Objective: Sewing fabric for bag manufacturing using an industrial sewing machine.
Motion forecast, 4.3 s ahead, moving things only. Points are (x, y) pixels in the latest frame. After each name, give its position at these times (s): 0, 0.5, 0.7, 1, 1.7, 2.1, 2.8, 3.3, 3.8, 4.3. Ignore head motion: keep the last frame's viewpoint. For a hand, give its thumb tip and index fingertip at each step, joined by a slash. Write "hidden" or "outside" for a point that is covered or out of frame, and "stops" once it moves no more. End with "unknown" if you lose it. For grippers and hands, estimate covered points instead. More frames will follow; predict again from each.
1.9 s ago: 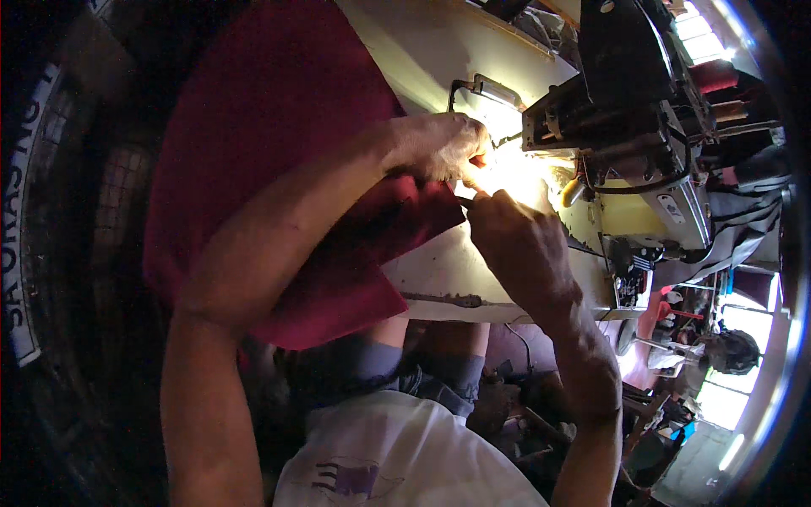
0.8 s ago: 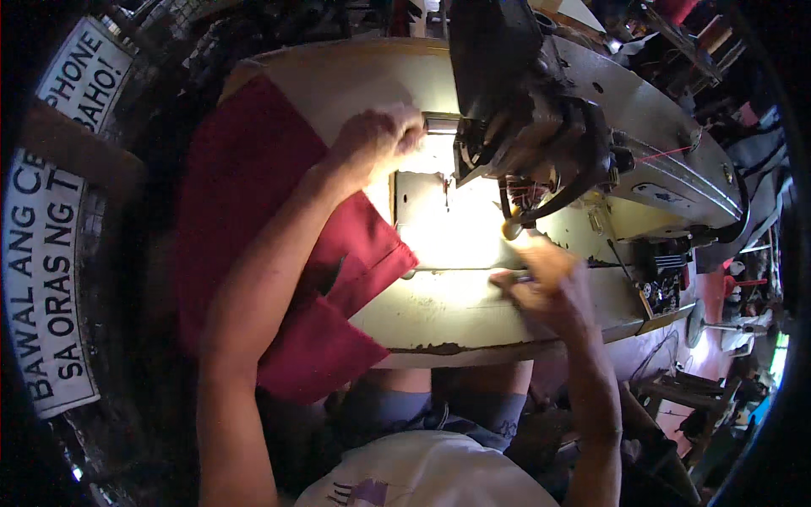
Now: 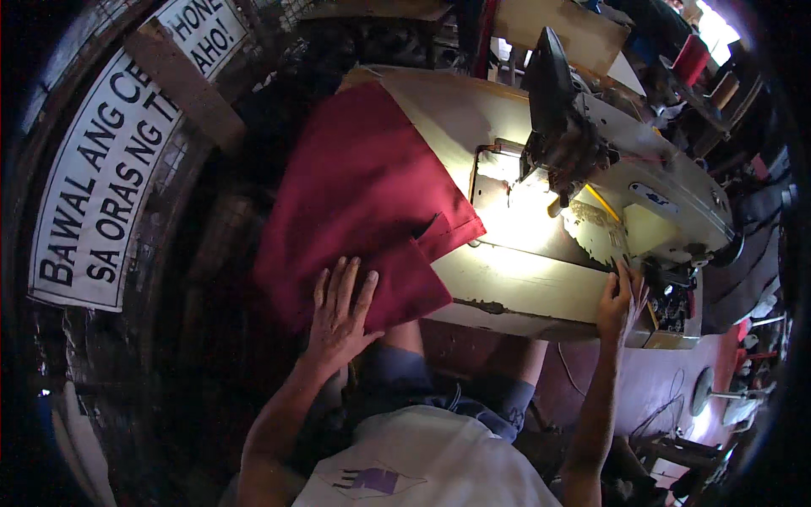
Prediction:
maroon fabric bag panel with black zipper: (361, 203) (360, 207) (360, 206) (373, 208) (359, 205) (330, 164) (214, 114) (375, 189) (400, 160) (412, 159)
purple-handled thread snips: (616, 275) (616, 275) (617, 274) (618, 275) (621, 271) (622, 272) (617, 274) (620, 272) (545, 254) (537, 236)
left hand: (379, 332)/(377, 273) (397, 332)/(387, 274) (402, 324)/(388, 270) (326, 223)/(314, 184) (392, 295)/(398, 254) (344, 224)/(352, 180) (115, 79)/(125, 42) (342, 254)/(342, 256) (375, 225)/(378, 215) (393, 241)/(404, 243)
right hand: (615, 276)/(622, 261) (614, 274)/(622, 261) (612, 275)/(620, 260) (612, 274)/(620, 259) (616, 269)/(623, 256) (620, 270)/(627, 254) (616, 271)/(626, 256) (617, 274)/(625, 257) (532, 254)/(543, 242) (517, 240)/(522, 249)

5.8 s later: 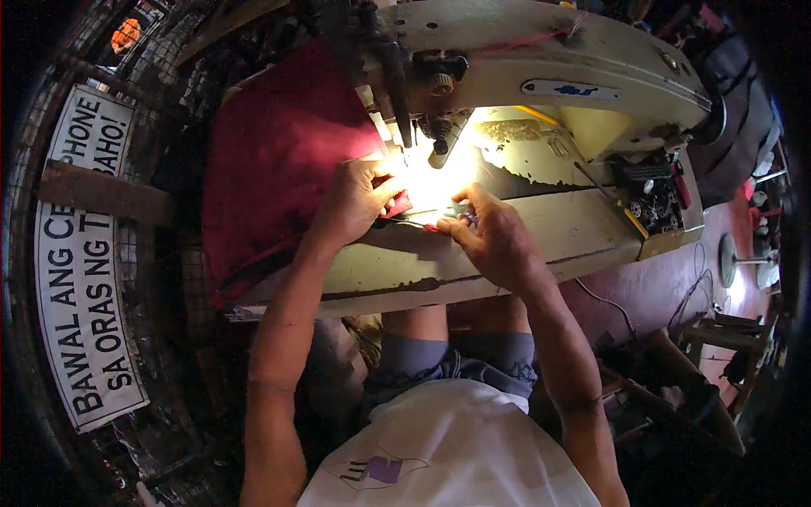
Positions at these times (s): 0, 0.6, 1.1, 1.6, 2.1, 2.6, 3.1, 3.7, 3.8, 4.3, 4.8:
maroon fabric bag panel with black zipper: (289, 165) (285, 164) (283, 165) (283, 165) (288, 165) (285, 158) (281, 156) (277, 161) (280, 158) (274, 174) (271, 170)
purple-handled thread snips: (463, 215) (428, 206) (424, 198) (426, 198) (459, 233) (439, 252) (448, 217) (432, 208) (446, 207) (513, 202) (470, 239)
left hand: (406, 181)/(403, 192) (405, 184)/(403, 182) (404, 184)/(400, 184) (397, 176)/(395, 180) (380, 310)/(385, 291) (425, 209)/(418, 207) (402, 184)/(400, 175) (403, 183)/(397, 179) (358, 233)/(363, 236) (333, 245)/(323, 223) (348, 210)/(344, 193)
right hand: (442, 225)/(463, 197) (412, 209)/(427, 207) (407, 201)/(422, 200) (411, 206)/(416, 206) (436, 239)/(452, 219) (425, 269)/(434, 241) (430, 217)/(442, 209) (418, 204)/(421, 201) (457, 200)/(459, 194) (496, 200)/(512, 175) (442, 241)/(451, 206)

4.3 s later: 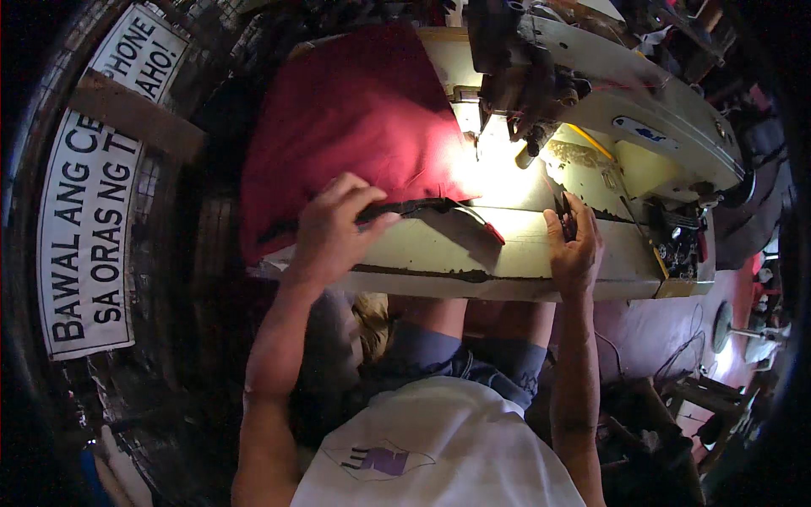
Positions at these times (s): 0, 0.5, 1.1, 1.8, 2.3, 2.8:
maroon fabric bag panel with black zipper: (348, 133) (342, 129) (344, 127) (349, 141) (349, 127) (323, 150)
purple-handled thread snips: (565, 218) (526, 242) (447, 210) (542, 222) (597, 232) (597, 232)
left hand: (390, 218)/(386, 194) (412, 188)/(410, 171) (414, 180)/(414, 174) (400, 212)/(402, 192) (473, 169)/(476, 170) (504, 204)/(501, 191)
right hand: (549, 213)/(567, 194) (495, 239)/(513, 207) (465, 226)/(449, 186) (571, 216)/(589, 194) (513, 198)/(513, 184) (508, 203)/(504, 195)

